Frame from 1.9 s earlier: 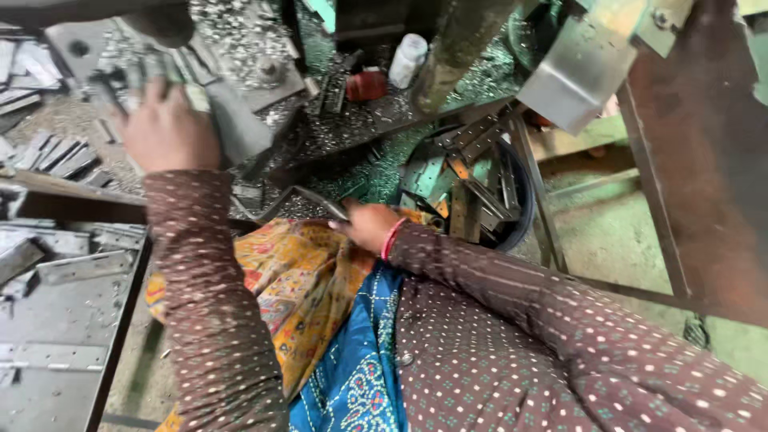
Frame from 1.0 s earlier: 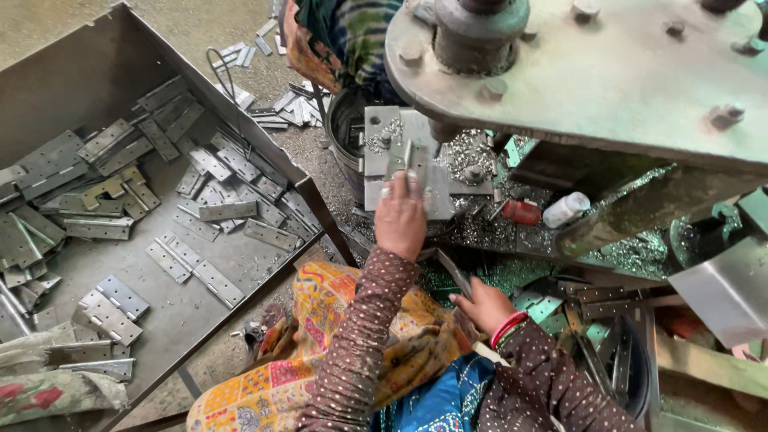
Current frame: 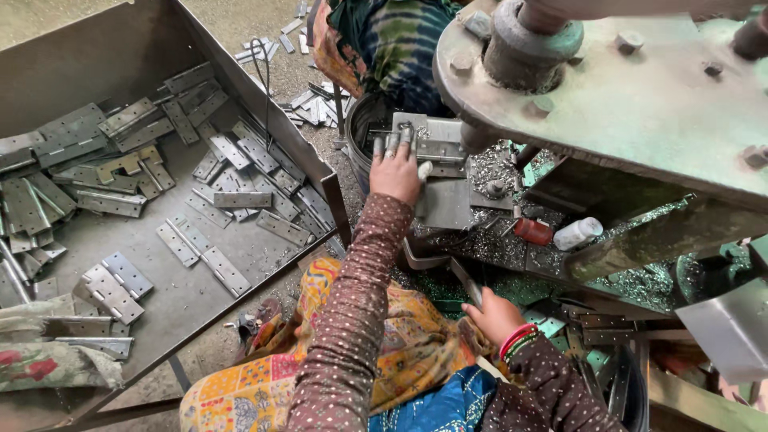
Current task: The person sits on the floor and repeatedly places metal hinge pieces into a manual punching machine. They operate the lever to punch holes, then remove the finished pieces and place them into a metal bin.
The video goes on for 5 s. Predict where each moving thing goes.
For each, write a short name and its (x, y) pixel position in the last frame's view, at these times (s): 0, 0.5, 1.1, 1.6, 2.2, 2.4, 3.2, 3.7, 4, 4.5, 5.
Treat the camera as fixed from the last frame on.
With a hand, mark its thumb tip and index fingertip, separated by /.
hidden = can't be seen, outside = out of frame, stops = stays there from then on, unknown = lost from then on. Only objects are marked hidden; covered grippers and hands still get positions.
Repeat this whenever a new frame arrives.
bent metal machine lever: (464, 280) (464, 280) (453, 294) (464, 279) (457, 288) (464, 281) (453, 279) (462, 284) (461, 283) (459, 287) (454, 291)
steel hinge: (428, 150) (444, 171) (445, 157) (453, 124) (442, 144) (442, 144) (442, 144) (442, 144) (442, 144) (442, 144) hidden
steel hinge: (224, 271) (224, 271) (224, 271) (224, 271) (224, 271) (224, 271) (212, 253) (441, 210) (451, 197) (450, 189) (441, 174)
left hand: (423, 168)/(414, 147) (443, 207)/(438, 200) (444, 193)/(441, 190) (448, 174)/(443, 178) (356, 198)/(347, 186) (234, 250)/(203, 245) (220, 261)/(200, 249) (445, 235)/(427, 206) (447, 216)/(440, 199) (446, 226)/(438, 209) (440, 207)/(436, 198)
right hand: (467, 307)/(485, 302) (462, 308)/(479, 307) (455, 313)/(468, 305) (469, 305)/(475, 301) (460, 307)/(467, 312) (476, 294)/(480, 314) (466, 294)/(472, 315) (471, 296)/(479, 307) (471, 302)/(479, 315) (464, 306)/(471, 308) (459, 308)/(469, 304)

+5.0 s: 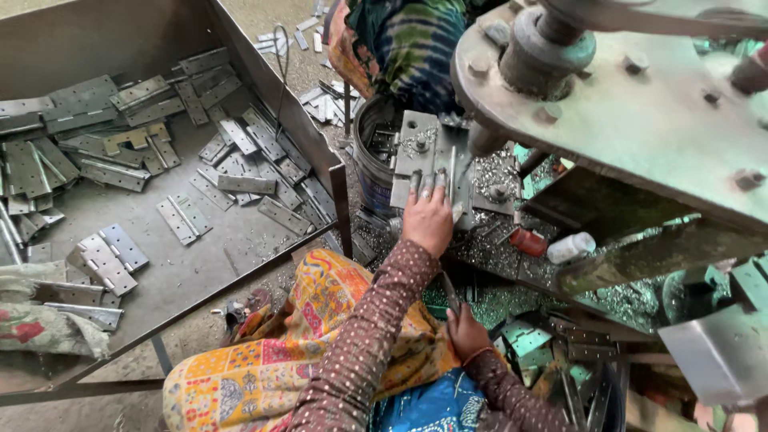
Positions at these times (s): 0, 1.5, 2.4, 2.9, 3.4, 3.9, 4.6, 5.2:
bent metal machine lever: (450, 292) (459, 284) (456, 290) (451, 297) (447, 299) (448, 291) (467, 291) (457, 283)
steel hinge: (451, 174) (469, 225) (455, 190) (453, 181) (453, 166) (455, 146) (451, 151) (451, 151)
steel hinge: (246, 185) (246, 185) (246, 185) (246, 185) (246, 185) (246, 185) (253, 210) (243, 244)
left hand: (447, 206)/(444, 197) (454, 233)/(455, 222) (448, 208)/(444, 192) (446, 202)/(441, 194) (447, 197)/(446, 192) (434, 188)/(435, 180) (236, 217)/(245, 198) (225, 245)/(215, 229)
right hand: (454, 309)/(463, 306) (458, 302)/(475, 308) (454, 307)/(466, 308) (453, 314)/(463, 315) (445, 317)/(459, 316) (443, 319)/(454, 313) (467, 314)/(485, 310) (457, 307)/(476, 311)

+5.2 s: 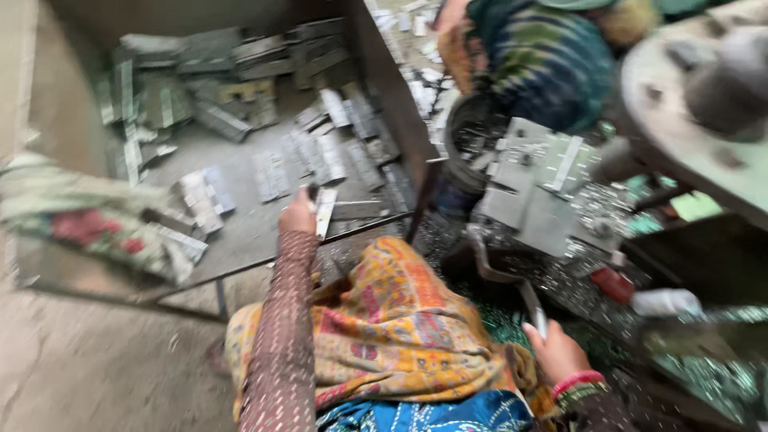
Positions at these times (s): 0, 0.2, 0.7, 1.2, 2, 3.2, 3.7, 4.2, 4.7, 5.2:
bent metal machine lever: (532, 302) (530, 305) (532, 302) (521, 314) (518, 313) (526, 305) (523, 301) (518, 305) (507, 311) (511, 315)
steel hinge: (324, 210) (385, 184) (583, 212) (579, 215) (591, 178) (600, 224) (587, 223) (597, 211) (595, 194) (597, 181)
left hand: (311, 207)/(305, 190) (374, 191)/(362, 167) (554, 239)/(552, 217) (553, 229)/(551, 214) (554, 207)/(550, 205) (561, 230)/(557, 228) (538, 244)/(528, 222) (549, 246)/(546, 224) (540, 227)/(540, 212) (547, 218)/(545, 208)
right hand: (528, 328)/(546, 336) (526, 327)/(544, 336) (528, 328)/(544, 336) (519, 332)/(531, 340) (513, 326)/(526, 329) (519, 326)/(531, 335) (517, 324)/(530, 334) (511, 328)/(520, 337) (504, 333)/(519, 332) (506, 331)/(514, 336)

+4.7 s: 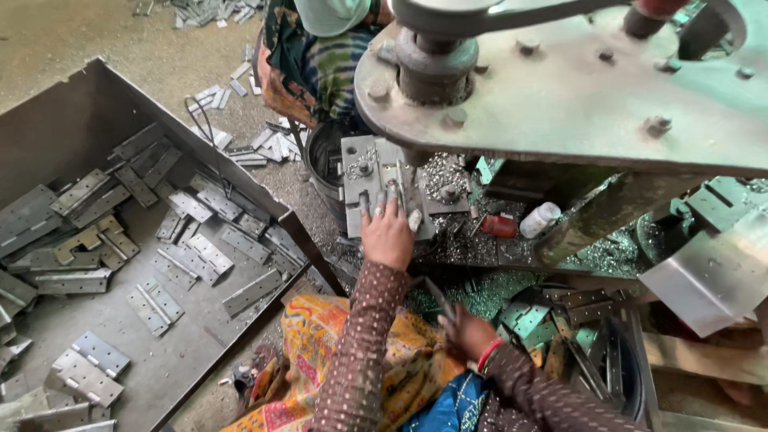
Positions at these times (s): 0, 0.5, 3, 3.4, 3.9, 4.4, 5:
steel hinge: (400, 186) (402, 172) (393, 164) (393, 164) (393, 164) hidden hidden
steel hinge: (252, 293) (252, 293) (372, 216) (402, 204) (401, 189) (400, 185) (403, 173)
left hand: (404, 222)/(399, 209) (408, 209)/(405, 202) (369, 253)/(353, 228) (411, 237)/(397, 215) (406, 219)/(398, 209) (404, 225)/(399, 213) (409, 210)/(405, 201)

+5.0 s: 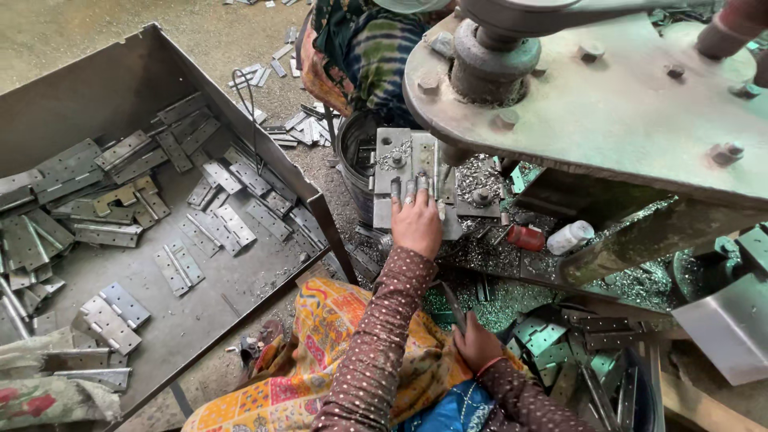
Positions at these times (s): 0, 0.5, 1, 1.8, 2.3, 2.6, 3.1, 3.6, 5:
bent metal machine lever: (455, 306) (458, 305) (463, 292) (461, 294) (460, 307) (462, 296) (461, 296) (463, 291) (458, 299)
steel hinge: (432, 170) (434, 165) (440, 214) (410, 197) (437, 203) (437, 201) (433, 196) (434, 202) (427, 155)
left hand: (432, 209)/(428, 200) (427, 192)/(426, 187) (437, 250)/(437, 239) (409, 218)/(389, 203) (445, 251)/(432, 231) (443, 254)/(430, 236) (431, 236)/(428, 229) (431, 238)/(428, 231) (425, 195)/(423, 196)
right hand: (453, 324)/(467, 317) (456, 329)/(469, 322) (456, 321)/(476, 318) (456, 320)/(476, 316) (458, 323)/(472, 318) (460, 324)/(475, 318) (461, 319)/(479, 315) (466, 314)/(485, 305) (460, 325)/(475, 316)

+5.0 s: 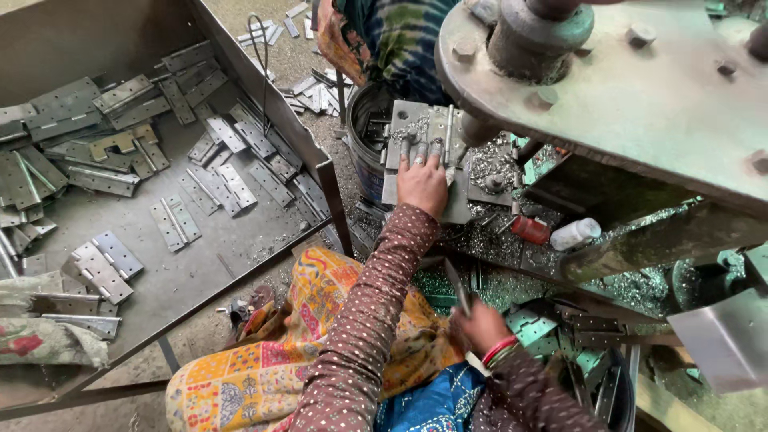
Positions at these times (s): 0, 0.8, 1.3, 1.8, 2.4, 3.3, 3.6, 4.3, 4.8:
bent metal machine lever: (457, 286) (428, 259) stops
overlapping pair of shiny hinges: (108, 265) (73, 281) (116, 266) (116, 266) (139, 210) (153, 187) (153, 187) (153, 187) hidden
small bunch of steel hinges: (77, 316) (77, 316) (93, 311) (219, 269) (243, 263) stops
handful of steel hinges: hidden (213, 138) (213, 138) (213, 138) (213, 138) (252, 133) (249, 138) (265, 146) (224, 175)
left hand: (441, 176)/(437, 177) (106, 277)/(80, 272) (103, 284)/(78, 279) (168, 270)/(150, 255) (187, 195)/(165, 177) (245, 127)/(259, 116) (236, 133)/(253, 124) (272, 139)/(269, 121) (230, 176)/(230, 167)
right hand: (455, 311)/(471, 304) (431, 294)/(448, 285) unknown

